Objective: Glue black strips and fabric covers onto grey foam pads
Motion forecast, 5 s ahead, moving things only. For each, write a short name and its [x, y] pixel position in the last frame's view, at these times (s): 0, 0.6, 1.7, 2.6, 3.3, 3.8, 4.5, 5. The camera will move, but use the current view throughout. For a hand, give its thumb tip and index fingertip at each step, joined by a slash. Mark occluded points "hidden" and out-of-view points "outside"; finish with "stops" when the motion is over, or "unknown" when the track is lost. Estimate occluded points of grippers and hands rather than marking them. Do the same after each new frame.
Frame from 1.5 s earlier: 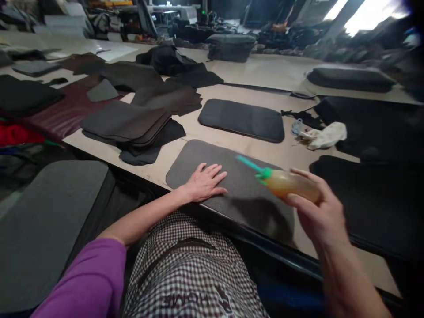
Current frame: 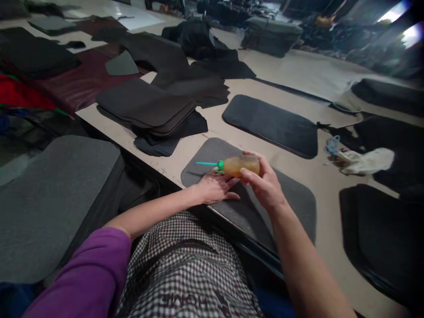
glue bottle with green nozzle: [238, 166] [218, 168] [265, 151] outside [421, 314] outside [218, 189] [308, 248]
left hand: [240, 198]/[238, 179] [237, 195]/[235, 178] [240, 194]/[239, 174] [237, 193]/[236, 174] [235, 191]/[235, 173] [233, 182]/[234, 172] [195, 175]/[191, 169] [194, 173]/[191, 167]
right hand: [241, 170]/[245, 154] [215, 175]/[220, 157] [258, 152]/[271, 144] outside [416, 313]/outside outside [210, 192]/[222, 180] [296, 248]/[309, 232]

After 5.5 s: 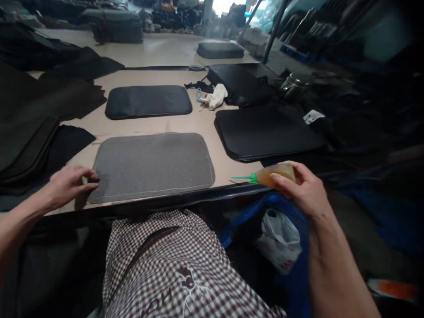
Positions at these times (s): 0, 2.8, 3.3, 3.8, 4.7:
glue bottle with green nozzle: [275, 176] hidden hidden hidden [285, 159]

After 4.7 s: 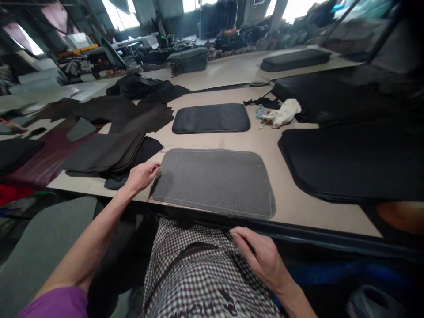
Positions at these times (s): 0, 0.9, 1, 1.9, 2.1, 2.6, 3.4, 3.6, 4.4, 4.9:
black fabric strip: hidden hidden hidden hidden hidden hidden hidden hidden [166, 167] [228, 199]
left hand: [158, 168]/[159, 167] [196, 198]/[196, 190] [198, 203]/[198, 194] [222, 236]/[229, 235] [225, 245]/[231, 245] [219, 239]/[224, 239] [143, 154]/[144, 160] [144, 157]/[142, 163] [155, 155]/[159, 151] [210, 205]/[210, 209]
right hand: [236, 238]/[230, 234] [374, 237]/[368, 233] outside [308, 199]/[293, 186] [308, 178]/[308, 166] [306, 166]/[323, 165] [244, 187]/[241, 181] [238, 199]/[234, 190] [215, 192]/[206, 192] [226, 193]/[219, 192]

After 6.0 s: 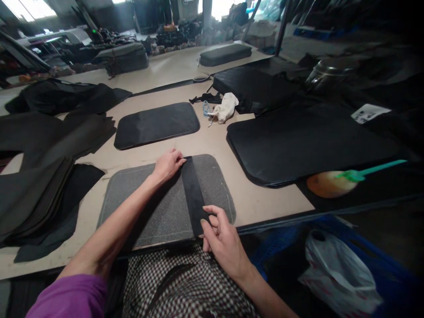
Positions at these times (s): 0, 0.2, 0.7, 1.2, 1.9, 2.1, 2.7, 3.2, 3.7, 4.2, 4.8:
black fabric strip: hidden hidden hidden hidden hidden hidden [25, 171] [126, 261] [141, 292] [135, 227] [131, 207]
left hand: [184, 160]/[181, 162] [184, 161]/[181, 161] [187, 166]/[185, 167] [187, 171]/[185, 168] [85, 184]/[95, 185] [79, 192]/[76, 200] [9, 180]/[14, 177] [84, 265]/[99, 247] [106, 235]/[125, 230] [126, 192]/[131, 181] [134, 168]/[134, 171]
right hand: [203, 219]/[202, 210] [202, 220]/[201, 212] [196, 227]/[200, 223] [199, 227]/[198, 221] [185, 237]/[186, 224] [171, 242]/[171, 231] [167, 250]/[163, 237] [124, 269]/[124, 240] [124, 247]/[122, 247] [136, 233]/[143, 213] [131, 227]/[132, 211]

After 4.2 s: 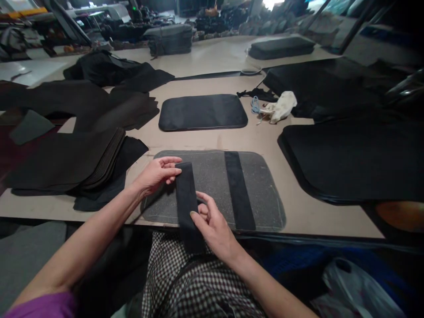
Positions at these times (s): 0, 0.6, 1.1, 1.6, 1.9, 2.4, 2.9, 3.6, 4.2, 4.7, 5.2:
black fabric strip: [188, 207] [179, 187] [179, 186] [178, 186] [177, 186] [178, 187] [181, 180] stops
black fabric cover: [350, 162] [350, 162] [350, 162] [350, 162] [350, 162] [350, 162] [350, 162] [350, 162] [353, 155] [349, 159] [311, 159]
left hand: [183, 172]/[182, 162] [180, 151]/[180, 153] [182, 152]/[179, 153] [182, 152]/[182, 153] [184, 163]/[180, 161] [184, 166]/[182, 159] [179, 156]/[180, 153] [183, 183]/[182, 173] [267, 189]/[263, 183] [310, 180]/[301, 175] [316, 156]/[295, 155]
right hand: [192, 213]/[193, 196] [184, 206]/[183, 191] [183, 206]/[182, 195] [178, 208]/[180, 198] [176, 213]/[177, 207] [173, 219]/[173, 218] [215, 237]/[203, 239] [321, 212]/[309, 201] [341, 175]/[329, 178] [369, 164]/[353, 167] [326, 174]/[310, 175]

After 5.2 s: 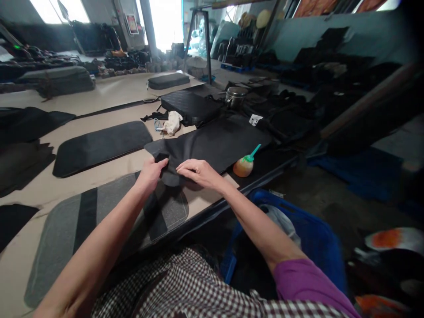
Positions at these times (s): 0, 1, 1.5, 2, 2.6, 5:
black fabric cover: [197, 154] [153, 171] [123, 194] [128, 207] [121, 209] [149, 200]
left hand: [172, 157]/[170, 159] [86, 198]/[78, 180] outside unknown
right hand: [183, 166]/[180, 169] [196, 151]/[199, 155] [165, 182]/[169, 179] [172, 190]/[174, 182] stops

